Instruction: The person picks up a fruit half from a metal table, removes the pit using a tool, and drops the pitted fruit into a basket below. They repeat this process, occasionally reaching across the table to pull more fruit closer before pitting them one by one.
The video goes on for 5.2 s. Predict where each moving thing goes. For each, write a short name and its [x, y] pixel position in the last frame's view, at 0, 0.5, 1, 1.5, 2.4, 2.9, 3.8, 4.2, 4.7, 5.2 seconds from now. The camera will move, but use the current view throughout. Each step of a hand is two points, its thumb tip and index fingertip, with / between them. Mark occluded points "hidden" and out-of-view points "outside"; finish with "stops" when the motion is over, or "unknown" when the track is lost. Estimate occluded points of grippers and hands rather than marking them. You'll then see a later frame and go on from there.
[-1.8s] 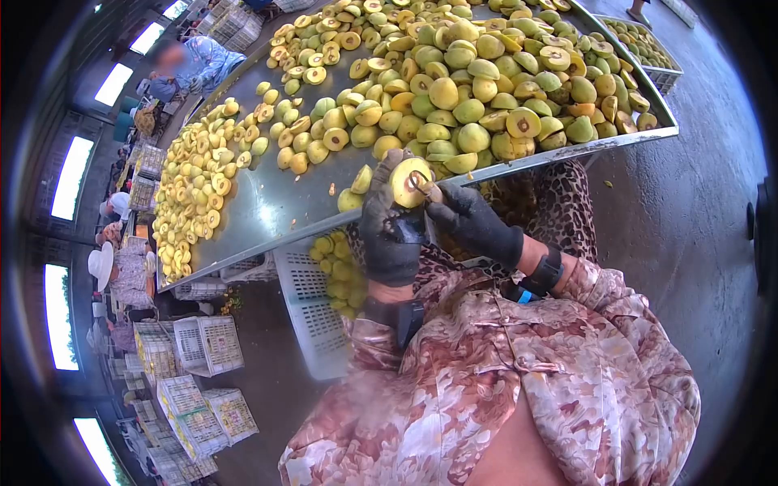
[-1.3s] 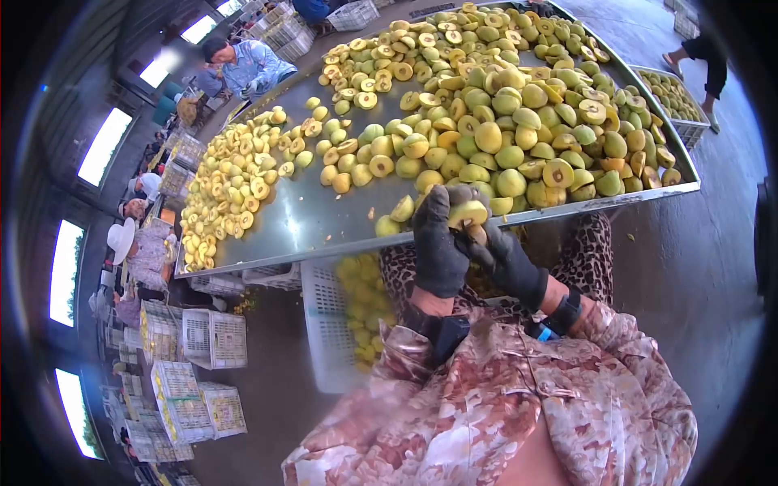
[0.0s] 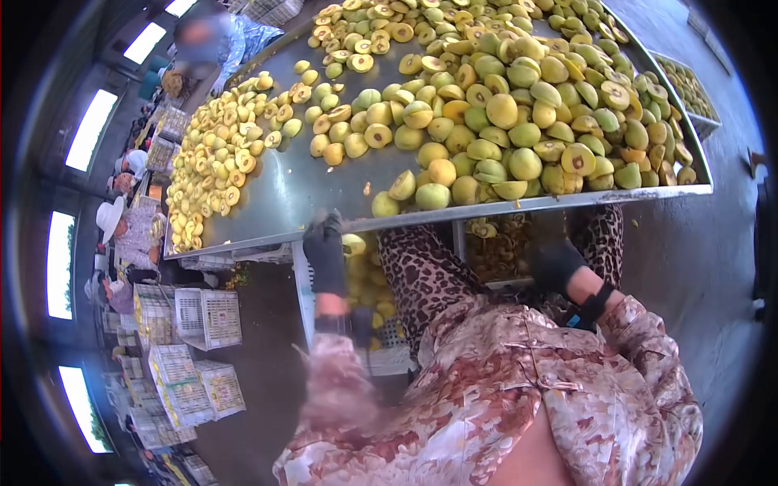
wooden-handled pitting tool: hidden [528, 251] [455, 222] [448, 225] [462, 224] [482, 240] [518, 243] [494, 260] [475, 261] [450, 247]
yellow fruit half: [356, 145] [362, 159] [425, 221] [426, 219] [439, 213] [477, 228] [526, 226] [496, 255] [479, 260] [453, 225]
left hand: [339, 212]/[334, 207] [372, 166]/[364, 148] [386, 199]/[429, 187] [389, 207]/[421, 188] [409, 202]/[433, 185] [445, 209]/[464, 188] [491, 190]/[513, 197] [461, 217]/[491, 222] [431, 208]/[475, 225] [396, 191]/[438, 202]
right hand: [533, 268]/[530, 258] [524, 266]/[529, 259] [447, 234]/[446, 235] [438, 239]/[430, 237] [455, 237]/[451, 244] [478, 249]/[466, 244] [505, 256]/[491, 256] [487, 268]/[469, 274] [466, 281]/[449, 260] [443, 269]/[433, 251]

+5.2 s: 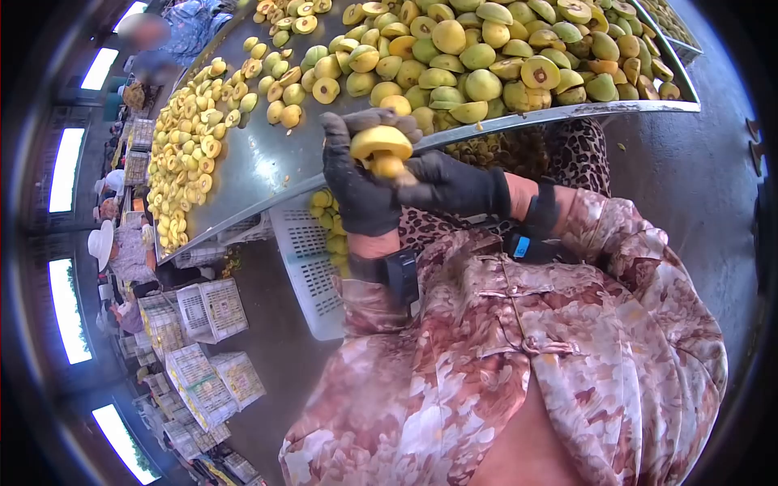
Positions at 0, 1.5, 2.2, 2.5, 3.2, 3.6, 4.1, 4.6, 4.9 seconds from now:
wooden-handled pitting tool: [402, 177] [440, 136] [435, 139] [441, 139] [439, 169] [442, 189] [473, 155] [448, 131] [427, 132]
orange-yellow fruit half: hidden [381, 95] [413, 125] [419, 124] [420, 142] [427, 165] hidden hidden hidden
yellow fruit half: hidden [349, 83] [349, 83] [349, 83] [349, 83] [349, 83] [349, 83] [367, 91] [408, 113]
left hand: [324, 126]/[372, 128] [346, 92]/[370, 74] [357, 113]/[394, 95] [370, 108]/[402, 100] [368, 113]/[415, 115] [377, 119]/[428, 132] [319, 103]/[308, 96] [358, 94]/[361, 77] [363, 109]/[395, 90]
right hand: [397, 201]/[386, 186] [437, 155]/[428, 144] [430, 161]/[416, 135] [438, 164]/[437, 145] [414, 203]/[401, 180] [429, 209]/[398, 164] [472, 186]/[471, 189] [444, 147]/[442, 142] [417, 142]/[412, 135]

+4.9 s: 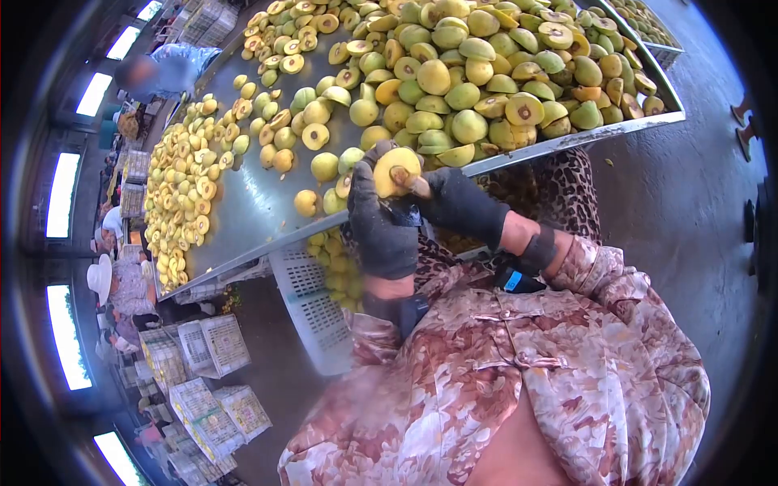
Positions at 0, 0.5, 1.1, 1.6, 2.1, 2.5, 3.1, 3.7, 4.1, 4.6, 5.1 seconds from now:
wooden-handled pitting tool: [416, 185] [466, 237] [464, 211] [443, 188] [436, 201] [451, 211] [449, 197] [458, 222] [419, 276] [465, 227] [401, 195]
yellow fruit half: [396, 173] [332, 239] hidden hidden hidden hidden hidden hidden hidden hidden hidden
yellow fruit half with dark pit: [315, 136] [315, 136] [352, 146] [411, 164] [414, 191] [433, 194] [439, 179] [459, 212] [382, 230] hidden hidden
green-yellow fruit half: [325, 166] [325, 166] [325, 166] [325, 166] [325, 166] [325, 166] [325, 166] [325, 166] [325, 166] [325, 163] [364, 182]
left hand: [354, 170]/[383, 148] [286, 227]/[324, 222] [337, 120]/[314, 106] [379, 173]/[398, 139] [366, 180]/[402, 160] [396, 172]/[429, 171] [406, 158]/[430, 159] [449, 183]/[468, 195] [366, 203]/[388, 203] [332, 160]/[320, 157] [329, 179]/[364, 161]
right hand: [407, 196]/[401, 187] [466, 261]/[470, 259] [457, 222]/[472, 221] [442, 203]/[440, 202] [428, 212]/[427, 210] [432, 220]/[427, 214] [427, 210]/[414, 194] [444, 253]/[419, 231] [429, 289]/[408, 270] [467, 232]/[475, 226] [405, 207]/[411, 203]

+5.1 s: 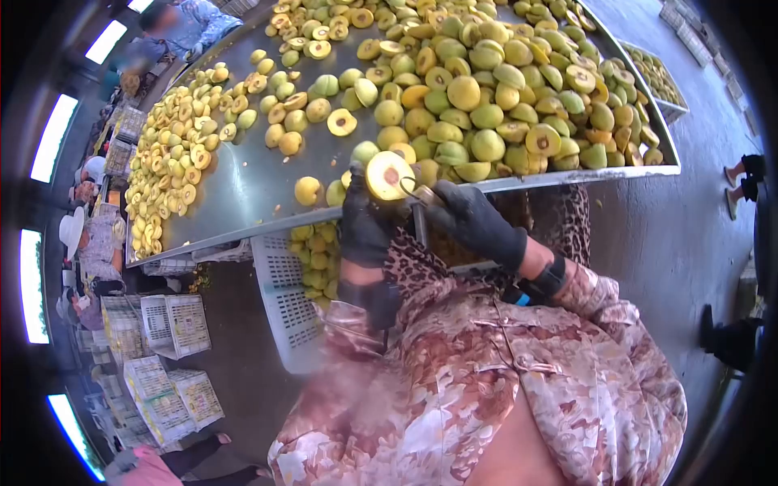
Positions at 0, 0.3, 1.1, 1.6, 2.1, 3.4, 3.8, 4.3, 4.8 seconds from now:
wooden-handled pitting tool: [424, 196] [439, 190] [445, 200] [444, 199] [452, 235] [451, 179] [476, 194] [475, 214] [443, 268]
green-yellow fruit half: [389, 176] [415, 185] [418, 194] [428, 184] [450, 222] hidden hidden hidden hidden
orange-yellow fruit half: [291, 143] [291, 143] [291, 143] [291, 143] [291, 143] [427, 165] [468, 174] [475, 200] [357, 257]
left hand: [352, 166]/[389, 157] [429, 182]/[421, 168] [418, 182]/[421, 166] [379, 168]/[425, 152] [428, 181]/[455, 201] [397, 161]/[419, 144] [447, 173]/[458, 145] [431, 176]/[467, 172] [323, 221]/[354, 236]
right hand: [428, 208]/[432, 206] [439, 207]/[428, 195] [440, 224]/[430, 198] [444, 210]/[438, 205] [448, 244]/[441, 251] [443, 192]/[454, 195] [468, 210]/[469, 200] [467, 227]/[467, 217] [459, 280]/[451, 263]

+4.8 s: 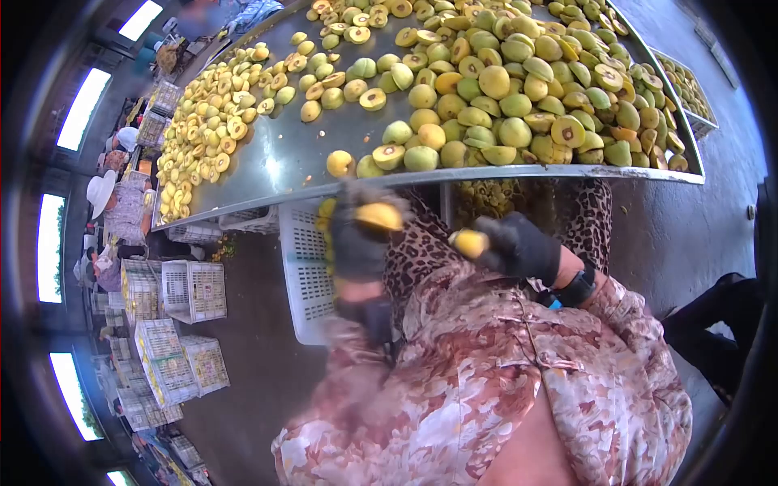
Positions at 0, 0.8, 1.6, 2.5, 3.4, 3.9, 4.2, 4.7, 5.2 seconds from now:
wooden-handled pitting tool: [462, 241] [452, 166] [482, 205] [481, 174] [475, 228] [475, 201] [459, 179] [455, 167] hidden
golden fruit half: [340, 163] [435, 150] [487, 183] hidden hidden hidden hidden hidden hidden
pale green fruit half: [397, 134] [397, 134] [397, 134] [406, 119] [469, 205] hidden hidden hidden hidden
yellow fruit half with red pit: [389, 156] [389, 156] [389, 156] [389, 156] [389, 156] [389, 156] [379, 143] [434, 158] [451, 164]
left hand: [351, 180]/[379, 198] [401, 147]/[430, 128] [463, 146]/[492, 174] [395, 120]/[401, 104] [441, 170]/[469, 189] [373, 158]/[355, 150] [386, 137]/[379, 127] [428, 158]/[427, 133] [443, 158]/[438, 134]
right hand: [476, 254]/[470, 236] [444, 178]/[445, 171] [481, 218]/[471, 223] [475, 186]/[475, 182] [474, 246]/[469, 246] [473, 208]/[482, 209] [455, 192]/[456, 186] [457, 186]/[451, 174] [454, 194]/[437, 176]

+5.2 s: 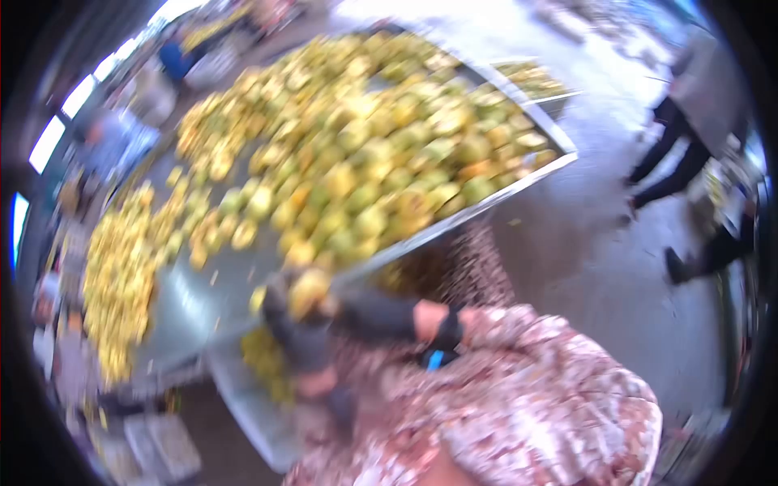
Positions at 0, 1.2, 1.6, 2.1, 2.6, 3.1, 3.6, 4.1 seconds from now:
wooden-handled pitting tool: hidden [393, 308] [393, 278] [337, 230] [392, 239] [376, 271] [372, 273] hidden
orange fruit half: hidden hidden hidden [322, 237] [348, 240] [357, 259] [349, 266] [388, 293]
left hand: [299, 292]/[290, 271] [231, 326]/[225, 324] [274, 254]/[273, 241] [301, 240]/[309, 218] [337, 239]/[341, 221] [328, 255]/[343, 240] [338, 265]/[341, 243] [368, 279]/[378, 286]
right hand: [323, 316]/[305, 305] [394, 311]/[400, 308] [387, 295]/[388, 291] [320, 255]/[310, 253] [383, 256]/[377, 251] [381, 284]/[370, 269] [367, 288]/[360, 279] [362, 328]/[342, 305]

